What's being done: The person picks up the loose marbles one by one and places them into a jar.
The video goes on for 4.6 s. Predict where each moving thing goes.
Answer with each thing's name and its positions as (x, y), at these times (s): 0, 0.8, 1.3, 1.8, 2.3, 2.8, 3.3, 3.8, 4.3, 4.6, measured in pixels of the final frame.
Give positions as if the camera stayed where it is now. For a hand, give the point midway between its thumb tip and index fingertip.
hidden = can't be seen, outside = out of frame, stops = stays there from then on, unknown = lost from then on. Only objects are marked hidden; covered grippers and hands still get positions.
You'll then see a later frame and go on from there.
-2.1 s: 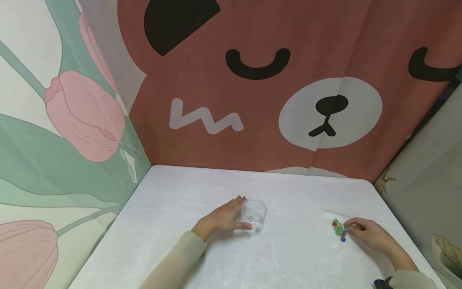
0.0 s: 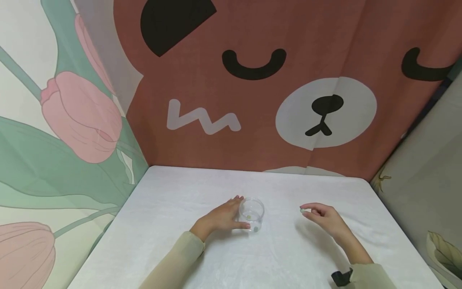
clear pale green marble: (302, 210) (283, 204) (270, 203) (259, 206) (256, 229) stops
right hand: (304, 210) (285, 206) (272, 204) (261, 206) (256, 206) (261, 207) (277, 207) (291, 210) (307, 214) (317, 217)

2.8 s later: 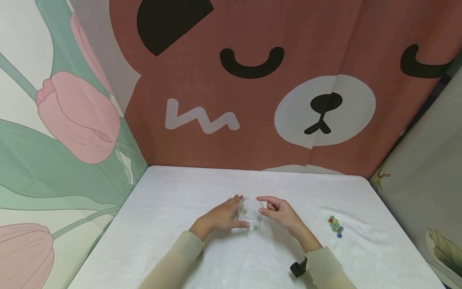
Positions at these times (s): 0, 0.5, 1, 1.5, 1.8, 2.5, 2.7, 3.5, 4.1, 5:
right hand: (261, 206) (277, 206) (290, 208) (306, 212) (316, 215) (335, 222) (340, 223) (343, 228) (343, 230) (345, 225)

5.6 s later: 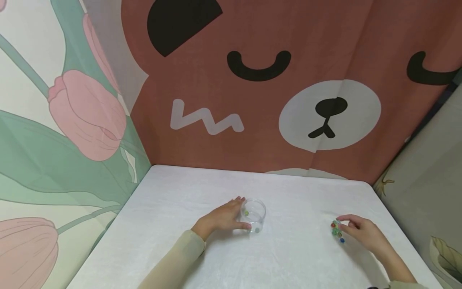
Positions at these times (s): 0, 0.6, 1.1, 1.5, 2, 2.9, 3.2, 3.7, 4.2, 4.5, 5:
clear light blue marble: (338, 222) (327, 218) (317, 216) (310, 215) (304, 213) (292, 209) (286, 208) (274, 208) (267, 208) (264, 208) (260, 208)
right hand: (340, 223) (328, 218) (318, 216) (311, 214) (305, 212) (293, 209) (287, 209) (275, 208) (268, 209) (264, 209) (260, 209)

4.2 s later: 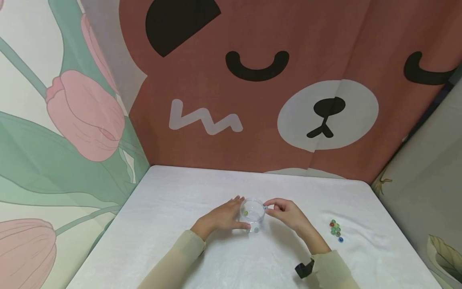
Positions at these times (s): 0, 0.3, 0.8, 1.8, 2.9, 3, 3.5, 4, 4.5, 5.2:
clear light blue marble: (266, 208) (263, 208) (259, 208) (252, 231) stops
right hand: (267, 209) (263, 209) (259, 209) (258, 209) (263, 209) (265, 208) (277, 209) (295, 213) (316, 219) (339, 229)

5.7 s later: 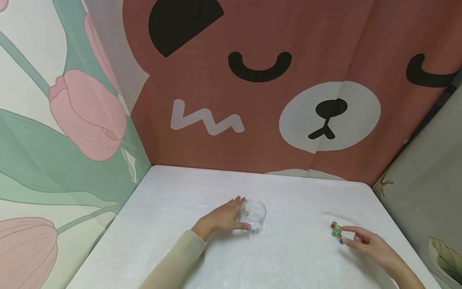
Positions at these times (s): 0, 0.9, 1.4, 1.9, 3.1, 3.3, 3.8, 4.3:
dark blue marble: (341, 241) (341, 241) (342, 241) (341, 241) (327, 231) (323, 229) (312, 224) (302, 220)
right hand: (345, 235) (345, 242) (344, 244) (344, 242) (328, 233) (324, 232) (313, 226) (303, 222)

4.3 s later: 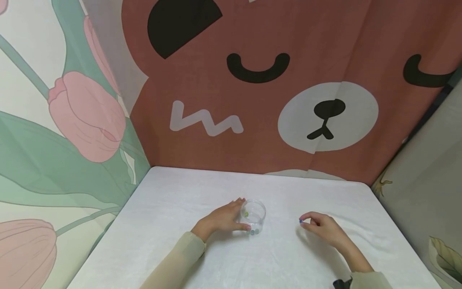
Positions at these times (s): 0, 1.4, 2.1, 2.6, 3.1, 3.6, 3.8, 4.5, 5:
dark blue marble: (301, 220) (276, 212) (263, 205) (258, 206) (259, 217) stops
right hand: (303, 223) (278, 215) (264, 207) (259, 208) (258, 207) (261, 207) (267, 207) (290, 208) (307, 212)

